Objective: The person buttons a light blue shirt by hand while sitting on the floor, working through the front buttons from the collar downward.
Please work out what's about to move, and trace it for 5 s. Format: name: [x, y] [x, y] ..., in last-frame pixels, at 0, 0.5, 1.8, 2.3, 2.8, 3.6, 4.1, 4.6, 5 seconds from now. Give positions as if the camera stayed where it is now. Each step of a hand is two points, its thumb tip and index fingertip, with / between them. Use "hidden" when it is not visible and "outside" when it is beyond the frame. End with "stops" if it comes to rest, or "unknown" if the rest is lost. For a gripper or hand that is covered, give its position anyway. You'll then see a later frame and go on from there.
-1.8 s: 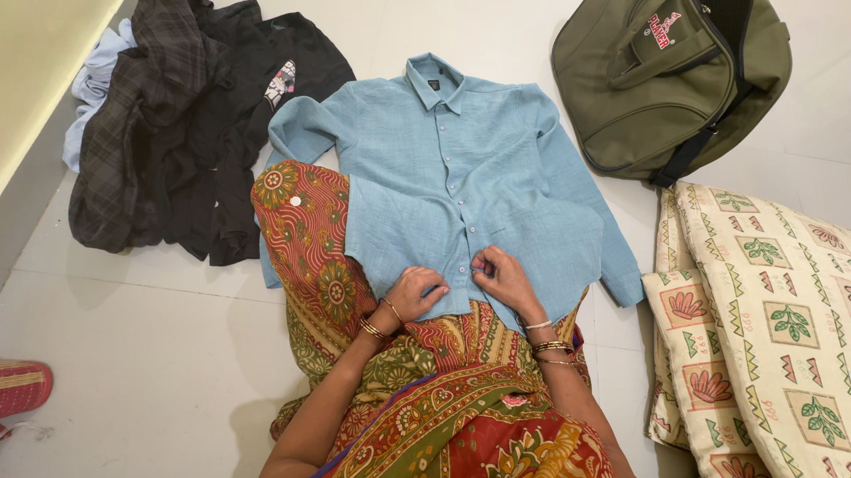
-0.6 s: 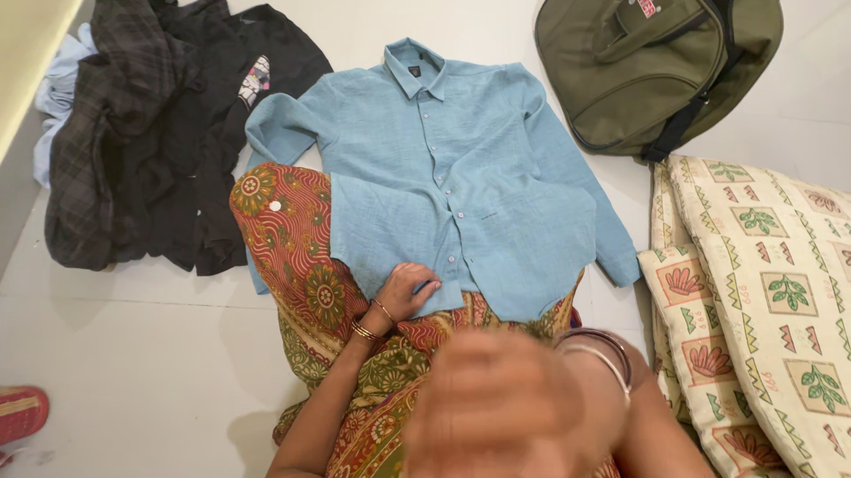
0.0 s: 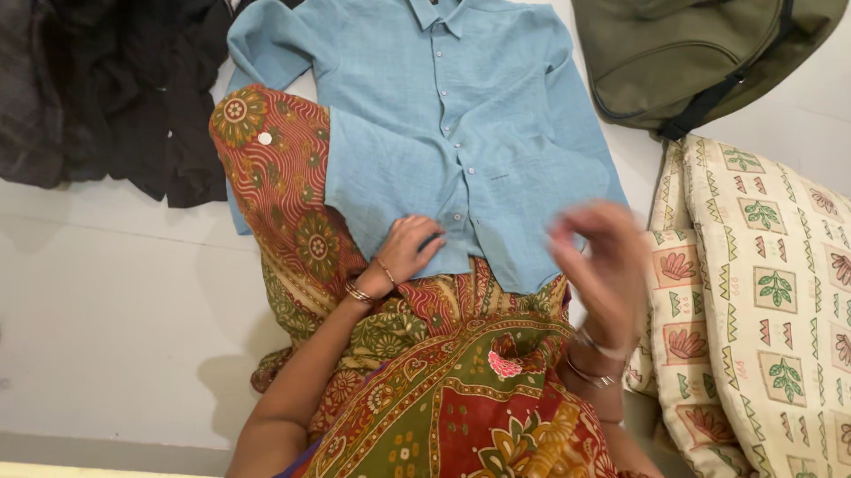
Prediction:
light blue button-up shirt: [449, 130] [445, 132] [449, 138] [451, 135] [449, 134] [449, 130] [451, 130] [449, 127] [466, 139]
left hand: [444, 243]/[441, 237] [459, 228]/[453, 217] [462, 221]/[462, 218] [458, 216]/[452, 209] [453, 216]/[468, 207] [454, 215]/[453, 211] [453, 208]/[447, 209] [457, 209]/[457, 204] [462, 218]/[463, 211]
right hand: [540, 251]/[560, 228] [480, 224]/[485, 220] [472, 214]/[472, 216] [466, 221]/[472, 219] [464, 226]/[465, 217] [459, 224]/[464, 222] [458, 232]/[455, 217] [462, 209]/[459, 204] [478, 211]/[475, 208]

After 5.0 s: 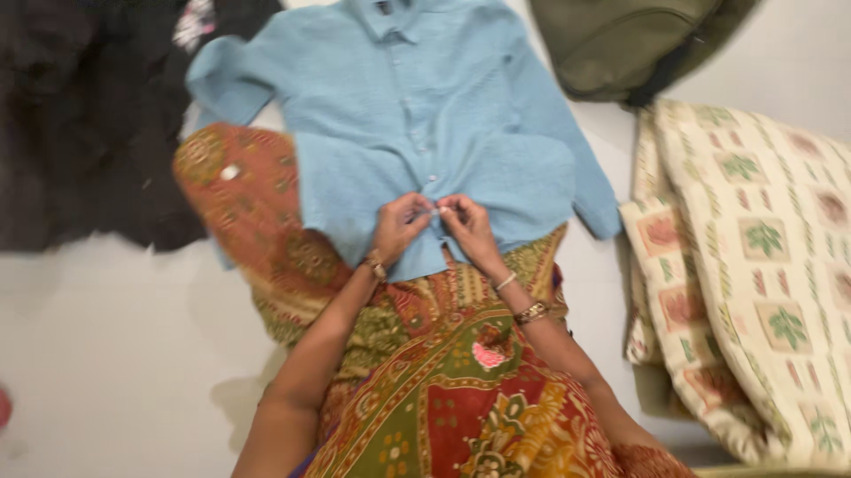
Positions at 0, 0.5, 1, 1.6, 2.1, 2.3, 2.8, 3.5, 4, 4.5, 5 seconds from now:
light blue button-up shirt: [419, 139] [412, 138] [421, 142] [411, 146] [394, 149] [398, 149] [416, 150] [423, 150] [414, 151] [407, 148] [428, 131]
left hand: [429, 217]/[429, 210] [424, 221]/[431, 212] [421, 225]/[428, 216] [388, 215]/[390, 206] [171, 214]/[169, 204] [235, 230]/[234, 229] [181, 275]/[166, 281] [369, 95]/[361, 88] [453, 265]/[449, 219] [409, 251]/[413, 240] [326, 134]/[302, 110]
right hand: [444, 208]/[441, 206] [594, 211]/[625, 220] [530, 180]/[524, 175] [479, 215]/[470, 206] [471, 218]/[462, 210] [468, 221]/[460, 213] [511, 203]/[514, 188] [494, 211]/[504, 189] [459, 220]/[456, 204] [454, 220]/[456, 203] [560, 132]/[569, 122]

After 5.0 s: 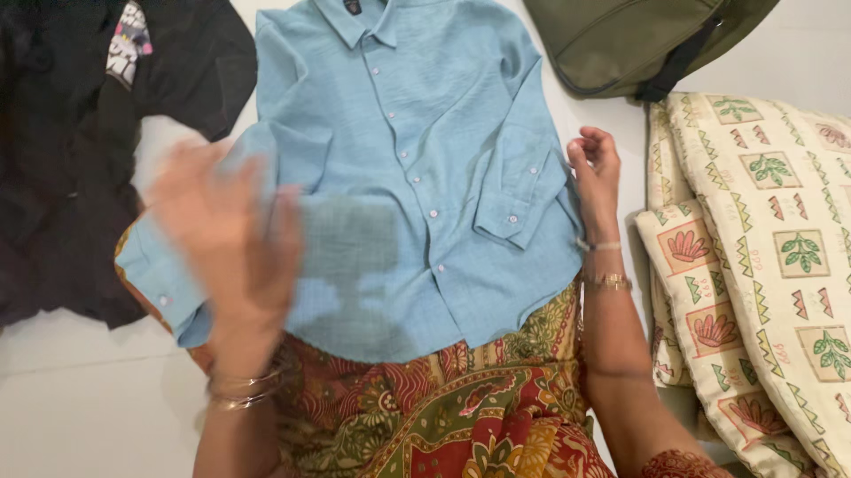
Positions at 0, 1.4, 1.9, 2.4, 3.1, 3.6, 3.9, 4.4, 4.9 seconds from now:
light blue button-up shirt: [415, 179] [392, 166] [389, 165] [391, 153] [396, 150] [390, 135] [390, 140] [386, 144] [384, 149]
left hand: [291, 195]/[258, 170] [365, 108]/[332, 63] [356, 118]/[339, 74] [316, 82]/[280, 62] [337, 36]/outside [338, 53]/[311, 10] [335, 50]/[307, 7] [327, 60]/[318, 38] [319, 40]/[284, 4]
right hand: [572, 144]/[582, 131] [542, 60]/[566, 39] [539, 87]/[553, 70] [490, 58]/[501, 41] [532, 66]/[547, 46] [433, 81]/[429, 42] [439, 44]/[450, 15] [409, 57]/[411, 30] [449, 22]/outside

